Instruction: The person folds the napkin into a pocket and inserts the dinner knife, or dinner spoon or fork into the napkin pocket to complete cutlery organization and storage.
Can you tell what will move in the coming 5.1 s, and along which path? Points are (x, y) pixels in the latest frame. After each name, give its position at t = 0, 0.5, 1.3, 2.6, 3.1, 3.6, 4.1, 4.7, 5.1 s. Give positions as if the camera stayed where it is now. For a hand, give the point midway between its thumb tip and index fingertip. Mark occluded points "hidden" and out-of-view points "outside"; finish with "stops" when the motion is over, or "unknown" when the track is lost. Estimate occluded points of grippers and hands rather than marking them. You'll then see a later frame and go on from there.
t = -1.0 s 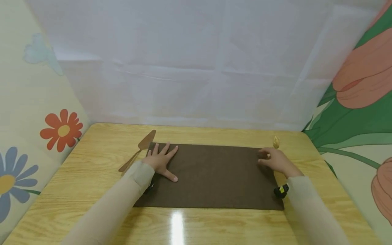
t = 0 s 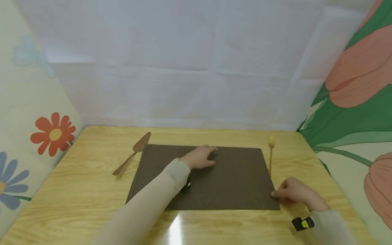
brown cloth napkin: (203, 177) (203, 177) (200, 177) (201, 176) (202, 175) (199, 173) (186, 172) (183, 169) (178, 168)
left hand: (204, 156) (215, 149) (223, 153) (231, 143) (219, 123) (203, 116) (188, 119) (175, 121) (166, 122)
right hand: (263, 196) (260, 198) (254, 194) (251, 187) (235, 180) (214, 178) (193, 182) (178, 185) (167, 185)

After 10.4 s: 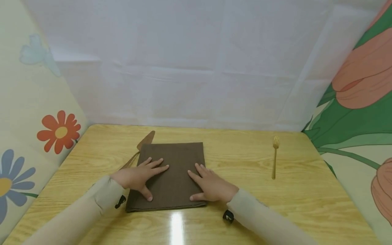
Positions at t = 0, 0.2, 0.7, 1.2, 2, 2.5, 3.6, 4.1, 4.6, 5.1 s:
brown cloth napkin: (170, 175) (170, 175) (172, 175) (182, 173) (190, 172) (190, 172) (197, 166) stops
left hand: (150, 181) (153, 174) (158, 170) unknown
right hand: (177, 183) (174, 185) (164, 186) (175, 180) (188, 174) (188, 174) (193, 160) (193, 161) (193, 168) (194, 164)

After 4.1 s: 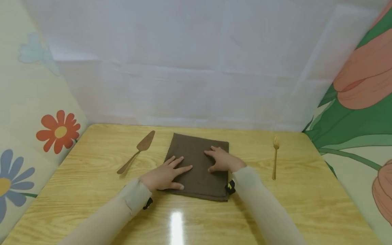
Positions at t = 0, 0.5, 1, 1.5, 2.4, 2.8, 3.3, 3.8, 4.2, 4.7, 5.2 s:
left hand: (176, 176) (177, 176) (179, 175) (183, 176) (192, 184) (190, 180) (184, 168) (186, 159) (185, 153) (178, 147) (169, 144)
right hand: (193, 161) (193, 168) (194, 164) (198, 154) (212, 158) (215, 157) (212, 157) (207, 152) (204, 148) (205, 142) (208, 139)

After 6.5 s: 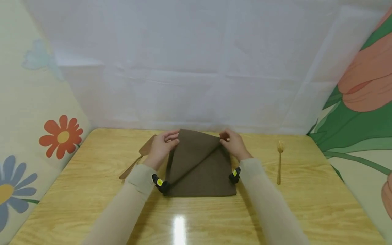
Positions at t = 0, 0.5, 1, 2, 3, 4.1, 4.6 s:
left hand: (167, 135) (161, 138) (161, 143) (182, 166) (157, 187) (157, 172) (157, 145)
right hand: (207, 137) (202, 140) (202, 143) (196, 148) (200, 146) (173, 174) (159, 185)

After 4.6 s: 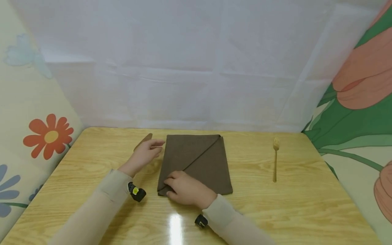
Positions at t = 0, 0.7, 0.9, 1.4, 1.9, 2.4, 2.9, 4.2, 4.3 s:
brown cloth napkin: (195, 164) (197, 166) (198, 166) (199, 167) (200, 167) (202, 167) (198, 160) (175, 165) (180, 167)
left hand: (152, 144) (155, 141) (154, 139) (156, 140) (158, 140) (159, 139) (158, 132) (163, 107) (167, 110)
right hand: (155, 186) (154, 195) (154, 196) (156, 198) (159, 197) (165, 195) (173, 179) (191, 172) (196, 171)

